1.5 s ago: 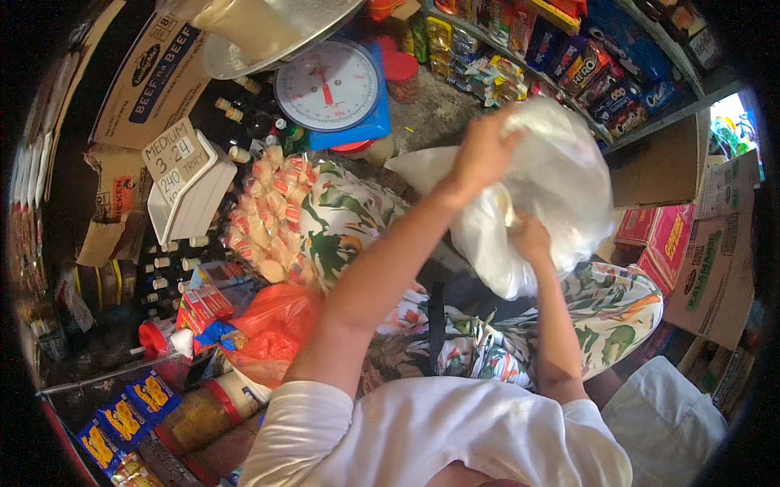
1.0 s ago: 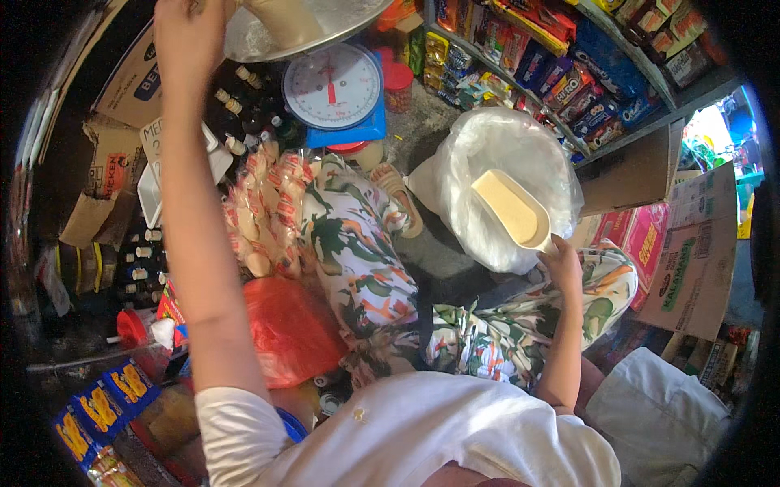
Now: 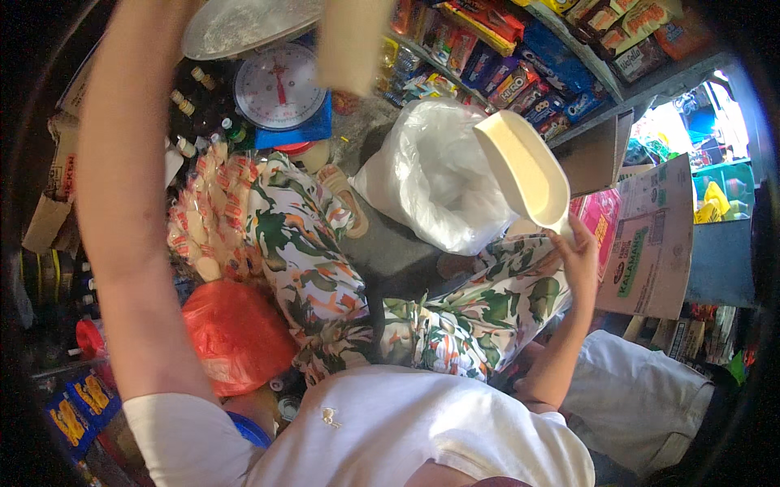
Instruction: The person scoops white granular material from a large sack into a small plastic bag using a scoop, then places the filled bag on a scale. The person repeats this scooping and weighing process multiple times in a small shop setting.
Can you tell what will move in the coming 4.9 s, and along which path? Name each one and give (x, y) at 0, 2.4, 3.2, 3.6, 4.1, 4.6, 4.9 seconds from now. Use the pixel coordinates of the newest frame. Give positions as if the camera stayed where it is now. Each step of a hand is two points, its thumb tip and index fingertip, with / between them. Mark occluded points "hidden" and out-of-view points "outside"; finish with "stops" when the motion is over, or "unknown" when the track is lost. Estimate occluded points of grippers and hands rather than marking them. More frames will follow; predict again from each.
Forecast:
cream plastic scoop: (524, 170) (447, 214) (456, 217) (449, 210) (449, 210) (449, 210) hidden
clear bag filled with beige granules: (353, 43) hidden hidden (254, 5) (425, 142) (620, 163) (448, 168)
left hand: outside outside outside outside (426, 42)/(424, 29) (380, 132)/(425, 137) (395, 136)/(454, 141)
right hand: (552, 236)/(565, 216) (450, 229)/(456, 223) (471, 214)/(475, 203) (462, 207)/(465, 194) (400, 91)/(400, 52) (743, 178)/(698, 181) (558, 98)/(520, 133)

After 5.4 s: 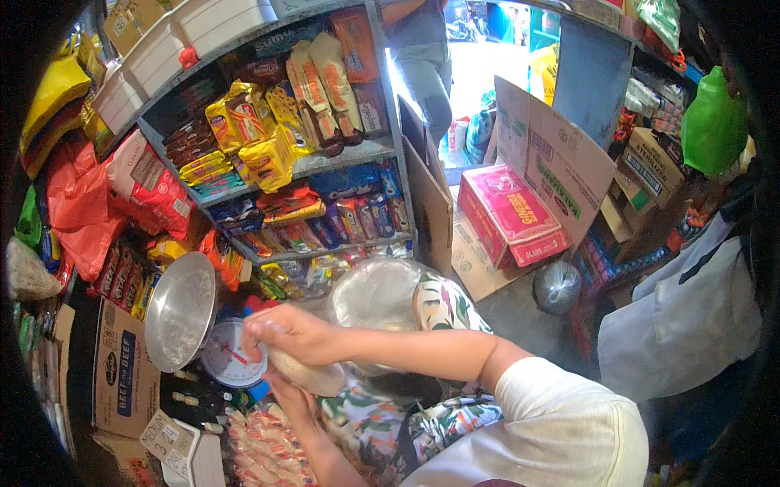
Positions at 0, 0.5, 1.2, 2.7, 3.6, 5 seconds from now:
clear bag filled with beige granules: (307, 368) (308, 382) (302, 387) (285, 365) (289, 383) (278, 386)
left hand: (268, 365)/(276, 339) (255, 358)/(251, 351) (288, 407)/(258, 377) (257, 369)/(261, 375) (268, 388)/(264, 377) (250, 387)/(259, 380)
right hand: (251, 329)/(261, 350) (271, 365)/(263, 348) (305, 385)/(297, 355) (269, 329)/(290, 337) (274, 381)/(270, 375) (269, 371)/(284, 367)

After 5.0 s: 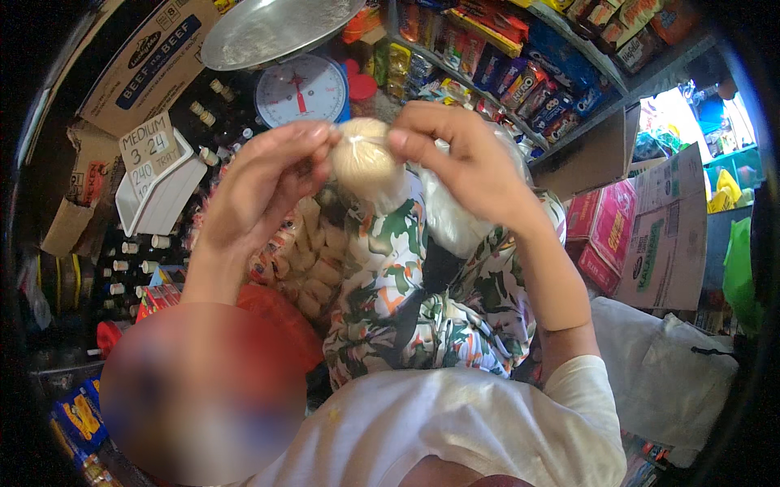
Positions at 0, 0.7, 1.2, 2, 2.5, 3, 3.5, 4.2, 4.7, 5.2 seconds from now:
large white plastic-lined sack: (463, 207) (463, 207) (463, 207) (463, 207) (463, 207) (463, 207) (463, 207) (459, 161) (450, 145) (448, 159)
cream plastic scoop: hidden hidden hidden hidden hidden hidden (455, 209) (443, 181) (513, 119) (510, 155)
clear bag filled with beige granules: (366, 161) (379, 169) (383, 173) (378, 168) (347, 148) (317, 265) hidden hidden hidden hidden
left hand: (335, 135)/(352, 135) (380, 108)/(379, 123) (370, 133)/(370, 127) (350, 130)/(343, 129) (349, 210)/(317, 160) (310, 282)/(296, 261) (468, 123)/(475, 93) (415, 111)/(426, 90) (340, 110)/(338, 106) (352, 111)/(350, 104)
right hand: (386, 135)/(403, 146) (391, 128)/(385, 118) (390, 123)/(392, 109) (397, 149)/(398, 138) (524, 165)/(541, 126) (555, 216)/(569, 197) (455, 232)/(461, 231) (443, 205)/(449, 199) (512, 128)/(528, 127) (517, 170)/(527, 156)

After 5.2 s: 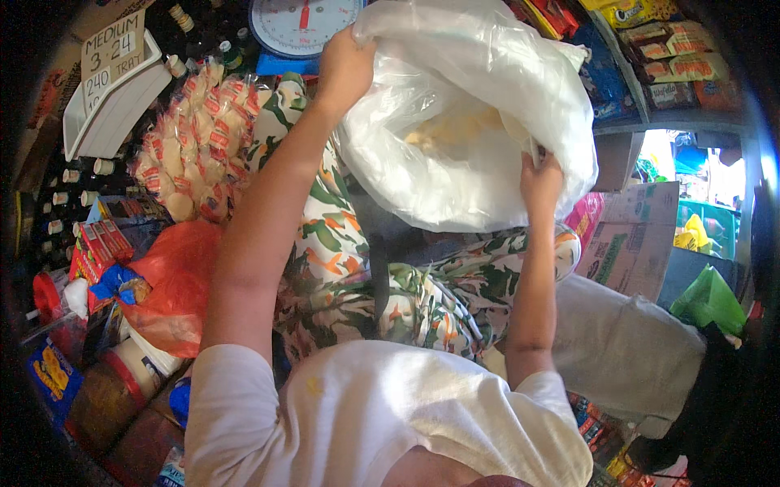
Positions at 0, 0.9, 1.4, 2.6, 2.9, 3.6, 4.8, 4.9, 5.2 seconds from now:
large white plastic-lined sack: (467, 119) (494, 127) (468, 129) (462, 141) stops
cream plastic scoop: (518, 134) hidden hidden hidden hidden hidden (450, 165) stops
clear bag filled with beige granules: hidden hidden hidden (275, 202) (257, 189) (73, 264) (78, 287) stops
white plastic bin with cardboard price sign: (115, 91) (115, 91) (115, 91) (115, 91) (115, 91) (115, 91) (181, 157) stops
left hand: (374, 36)/(370, 29) (396, 66)/(381, 66) (394, 61)/(389, 53) (278, 208)/(271, 188) (264, 208)/(238, 174) (85, 256)/(57, 253) (198, 203)/(197, 182) (199, 190)/(199, 171) (230, 141)/(232, 139)
right hand: (522, 151)/(534, 140) (560, 160)/(574, 149) (535, 186)/(541, 180) (477, 183)/(491, 164) (480, 175)/(490, 161) (487, 182)/(494, 166) (477, 186)/(482, 170) stops

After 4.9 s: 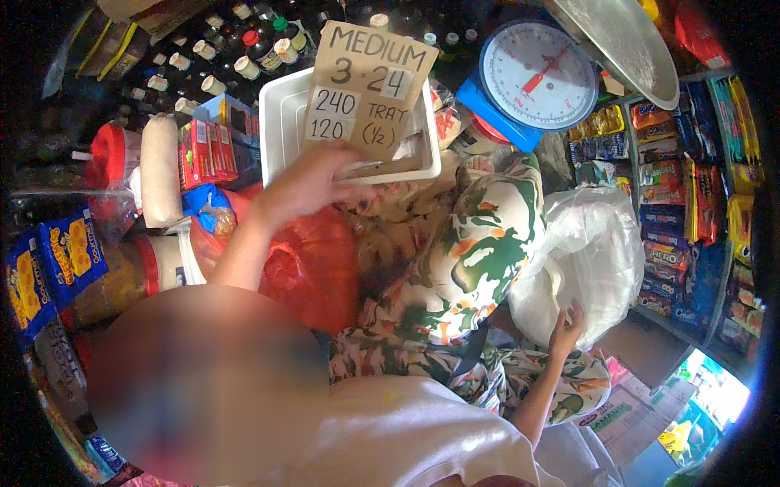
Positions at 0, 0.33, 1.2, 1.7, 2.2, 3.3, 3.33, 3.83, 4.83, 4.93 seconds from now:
large white plastic-lined sack: (576, 268) (576, 268) (576, 268) (576, 268) (576, 268) (576, 268) (576, 268) (576, 268) (567, 294) (569, 298)
white plastic bin with cardboard price sign: (350, 128) (350, 128) (350, 128) (352, 117) outside outside stops
empty clear bag with red and blue print: hidden hidden (384, 76) hidden hidden (604, 284) (599, 292) (565, 384) hidden hidden
left hand: (359, 179)/(368, 159) (402, 142)/(404, 141) (333, 73)/(334, 68) (337, 176)/(339, 168) (290, 28)/(275, 16) (607, 301)/(614, 262) (610, 309)/(621, 276) (547, 367)/(550, 356) (578, 248)/(595, 224) (574, 255)/(596, 226)
right hand: (562, 311)/(573, 299) (563, 310)/(573, 299) (557, 302)/(569, 290) (553, 305)/(567, 293) (547, 301)/(559, 288) (596, 294)/(618, 265) (605, 297)/(624, 274) (598, 378)/(598, 367) (557, 310)/(560, 306) (561, 311)/(564, 303)

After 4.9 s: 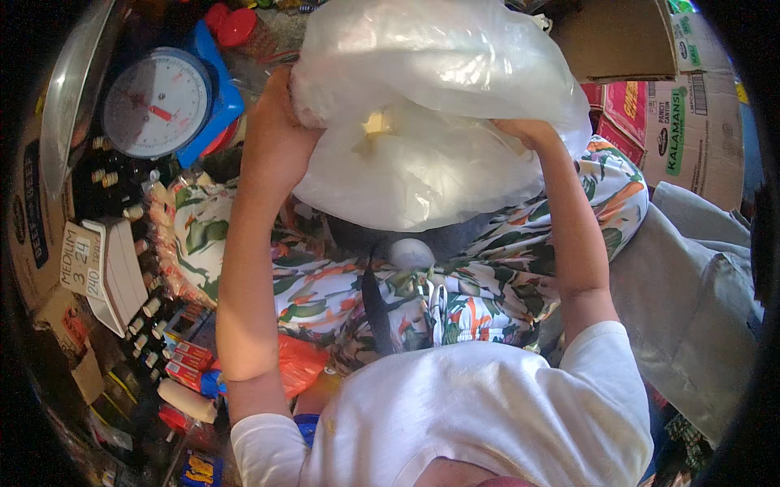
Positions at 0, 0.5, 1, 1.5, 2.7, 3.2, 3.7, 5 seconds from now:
large white plastic-lined sack: (433, 112) (412, 132) (413, 141) (424, 137) (413, 162) (419, 126) (401, 129) (401, 129)
cream plastic scoop: hidden (480, 135) (386, 141) (408, 131) hidden (436, 121) (426, 125) (451, 146)
empty clear bag with red and blue print: hidden hidden hidden hidden (606, 56) (416, 24) (315, 41) (295, 77)
left hand: (331, 114)/(306, 67) (322, 116)/(302, 91) (337, 117)/(320, 91) (334, 105)/(319, 79) (632, 158)/(645, 137) (332, 34)/(311, 14) (376, 102)/(349, 73) (410, 121)/(400, 106)
right hand: (469, 115)/(468, 100) (538, 159)/(535, 130) (425, 132)/(424, 125) (432, 123)/(428, 104) (421, 135)/(420, 135) (458, 139)/(453, 143) (441, 142)/(442, 151) (472, 173)/(475, 179)

